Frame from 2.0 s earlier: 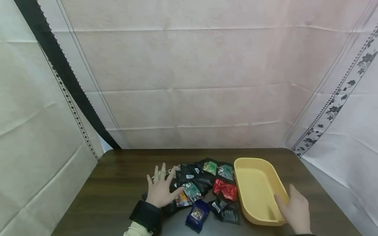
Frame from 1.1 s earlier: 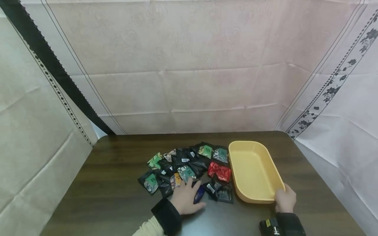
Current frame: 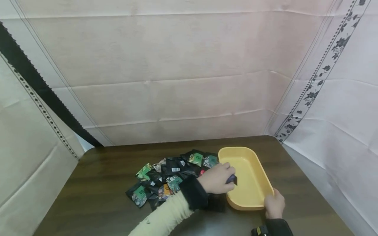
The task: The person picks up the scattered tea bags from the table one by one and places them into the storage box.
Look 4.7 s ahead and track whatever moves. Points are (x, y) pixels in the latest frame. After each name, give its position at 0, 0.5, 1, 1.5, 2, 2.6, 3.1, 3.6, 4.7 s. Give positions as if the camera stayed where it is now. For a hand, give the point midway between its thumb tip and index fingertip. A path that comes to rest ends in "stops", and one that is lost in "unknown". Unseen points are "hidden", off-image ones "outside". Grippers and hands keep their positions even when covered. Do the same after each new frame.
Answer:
purple tea bag: (231, 179) (245, 186) stops
small black tea bag: hidden hidden hidden hidden (211, 193) (241, 171) (232, 170) stops
shiny red tea bag: (203, 172) (203, 172) (203, 172) (203, 172) (203, 172) (203, 172) (203, 172) (203, 172) (219, 174)
left hand: (231, 182) (260, 184) (232, 176) (215, 197) (208, 197) (239, 175) (241, 173) (220, 171) (217, 176)

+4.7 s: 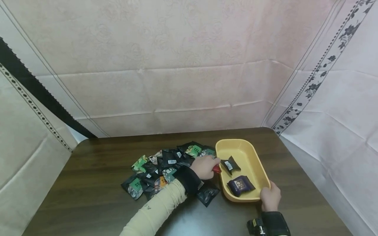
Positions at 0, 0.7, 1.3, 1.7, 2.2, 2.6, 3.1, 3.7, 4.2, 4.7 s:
shiny red tea bag: (216, 169) (246, 166) stops
black tea bag with barcode: (207, 194) (207, 194) (207, 194) (214, 192) (212, 183) (221, 182) (237, 180) stops
black tea bag with teal print: (169, 174) (169, 174) (169, 174) (169, 174) (169, 174) (169, 174) (169, 174) (169, 174) (180, 177) (178, 174)
left hand: (214, 170) (248, 167) (216, 173) (214, 196) (209, 185) (222, 169) (248, 175) (219, 169) (182, 175) (178, 175)

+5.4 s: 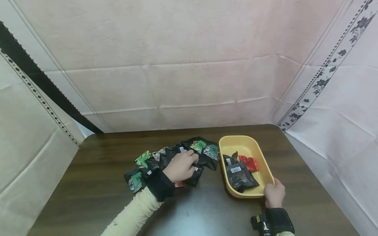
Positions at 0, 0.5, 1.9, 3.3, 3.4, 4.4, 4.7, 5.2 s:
black tea bag with teal print: (193, 163) (243, 165) (245, 176) stops
black tea bag with red print: (180, 184) (180, 184) (178, 182) (214, 163) (230, 162) (254, 181) stops
left hand: (193, 165) (238, 165) (180, 178) (211, 163) (226, 162) (225, 164) (196, 167) (168, 181)

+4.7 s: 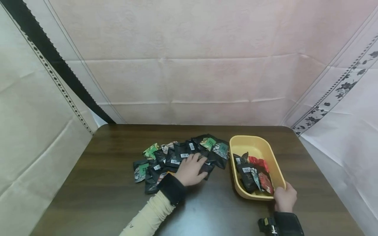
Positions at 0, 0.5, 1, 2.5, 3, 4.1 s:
black tea bag with orange label: (164, 176) (174, 179) (177, 176) (262, 173) stops
left hand: (205, 165) (176, 176) (174, 176) (267, 172) (233, 146) (225, 150)

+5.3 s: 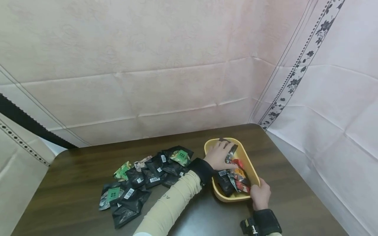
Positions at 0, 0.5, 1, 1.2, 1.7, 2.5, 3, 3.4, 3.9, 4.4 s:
black tea bag with teal print: (231, 153) (223, 155) (223, 155) (223, 155) (223, 155) (223, 155) hidden hidden hidden hidden
black tea bag with green print: (180, 156) (180, 156) (187, 153) (186, 153) (187, 155) (211, 147) (225, 154) stops
black tea bag with barcode: hidden hidden (197, 173) (197, 173) (197, 173) (197, 173) (197, 173) (197, 173) (197, 173) (203, 179)
left hand: (234, 154) (219, 149) (190, 151) (187, 155) (188, 155) (212, 149) (238, 153) (224, 148) (199, 160) (203, 178)

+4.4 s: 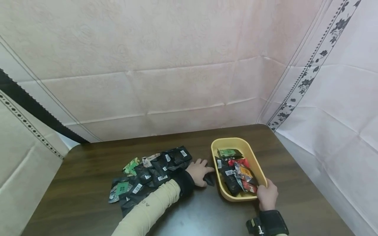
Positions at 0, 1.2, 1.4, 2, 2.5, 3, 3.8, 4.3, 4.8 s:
black tea bag with barcode: (209, 178) (225, 157) (235, 154) (234, 162) (234, 162) (234, 162) (234, 162) hidden hidden
black tea bag with barcode: (180, 155) (180, 155) (180, 155) (180, 155) (184, 156) (187, 156) (205, 147) (236, 160) (236, 160)
left hand: (209, 177) (221, 161) (235, 158) (233, 159) (196, 149) (186, 156) (204, 147) (244, 158) (239, 160)

